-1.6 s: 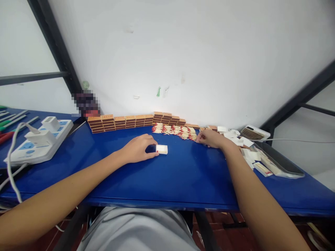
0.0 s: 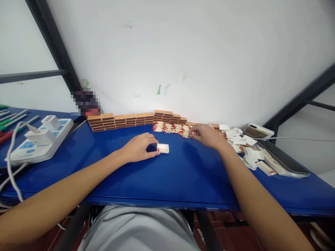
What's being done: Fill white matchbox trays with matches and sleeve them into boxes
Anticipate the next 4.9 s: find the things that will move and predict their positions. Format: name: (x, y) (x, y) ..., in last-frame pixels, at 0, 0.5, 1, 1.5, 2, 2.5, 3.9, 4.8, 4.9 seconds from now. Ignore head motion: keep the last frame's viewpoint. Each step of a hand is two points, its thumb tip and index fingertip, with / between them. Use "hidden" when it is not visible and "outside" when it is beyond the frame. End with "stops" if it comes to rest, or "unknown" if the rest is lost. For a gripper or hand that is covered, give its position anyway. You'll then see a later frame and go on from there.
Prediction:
red-tipped match: hidden hidden (186, 137) (178, 138) (164, 148) hidden hidden hidden hidden
red-tipped match: hidden hidden hidden hidden hidden hidden (184, 137) (179, 136) (172, 139)
right hand: (192, 135)/(190, 137) (189, 136)/(187, 137) (188, 138)/(188, 140) (179, 138)/(180, 141) (166, 148)/(166, 149) (182, 137)/(180, 139) (186, 137)/(187, 139) (179, 136)/(181, 139) (172, 138)/(174, 140)

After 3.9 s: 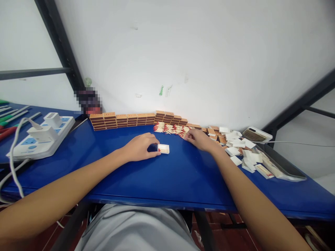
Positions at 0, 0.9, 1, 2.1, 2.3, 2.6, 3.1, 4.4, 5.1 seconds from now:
red-tipped match: (185, 138) (180, 137) (173, 140) hidden hidden hidden hidden hidden hidden
red-tipped match: hidden hidden hidden hidden hidden hidden (188, 139) (181, 140) (164, 146)
right hand: (186, 138)/(188, 141) (180, 137)/(182, 140) (173, 139)/(175, 141) (182, 137)/(182, 138) (190, 137)/(190, 138) (190, 137)/(189, 139) (189, 139)/(189, 141) (181, 139)/(183, 141) (166, 145)/(166, 147)

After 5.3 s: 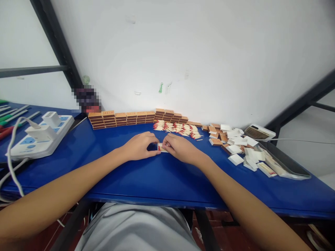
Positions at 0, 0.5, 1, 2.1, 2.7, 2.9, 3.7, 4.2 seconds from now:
red-tipped match: hidden hidden (186, 136) (184, 135) (176, 137) (165, 143) hidden hidden
right hand: (164, 146)/(165, 148) (189, 134)/(188, 136) (188, 135)/(188, 138) (186, 135)/(187, 137) (177, 137)/(178, 139) (167, 142)/(168, 144) (189, 134)/(188, 137) (189, 136)/(189, 139)

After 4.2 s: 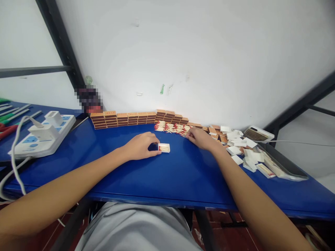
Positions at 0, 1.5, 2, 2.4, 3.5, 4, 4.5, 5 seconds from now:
red-tipped match: (187, 137) (184, 136) (184, 136) (175, 137) hidden hidden hidden hidden
right hand: (190, 137)/(189, 140) (186, 136)/(186, 137) (186, 135)/(186, 138) (177, 136)/(177, 138) (191, 135)/(190, 137) stops

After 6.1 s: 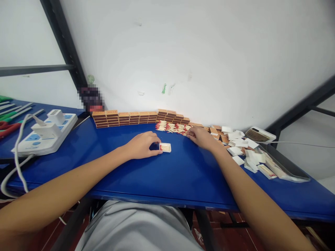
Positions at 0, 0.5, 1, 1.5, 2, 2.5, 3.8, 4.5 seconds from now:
red-tipped match: (187, 136) (185, 136) (166, 144) hidden hidden hidden hidden hidden
right hand: (189, 135)/(188, 137) (190, 136)/(188, 139) (171, 143)/(169, 145) (175, 141)/(173, 144) (191, 135)/(189, 137) (191, 136)/(190, 137) (186, 138)/(192, 140) (190, 137)/(191, 140)

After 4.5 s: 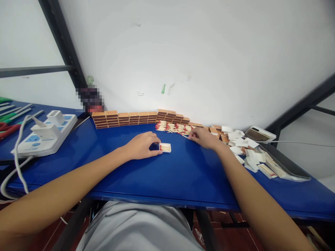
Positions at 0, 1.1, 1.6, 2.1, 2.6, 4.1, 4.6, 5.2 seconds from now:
red-tipped match: (187, 137) (186, 137) (184, 136) (170, 139) hidden hidden hidden hidden
red-tipped match: hidden hidden hidden hidden hidden (187, 137) (184, 137) (166, 144)
right hand: (190, 137)/(191, 140) (187, 136)/(188, 138) (186, 136)/(187, 138) (173, 139)/(173, 141) (171, 140)/(171, 142) (191, 136)/(191, 139) (185, 137)/(188, 139) (168, 145)/(169, 146)

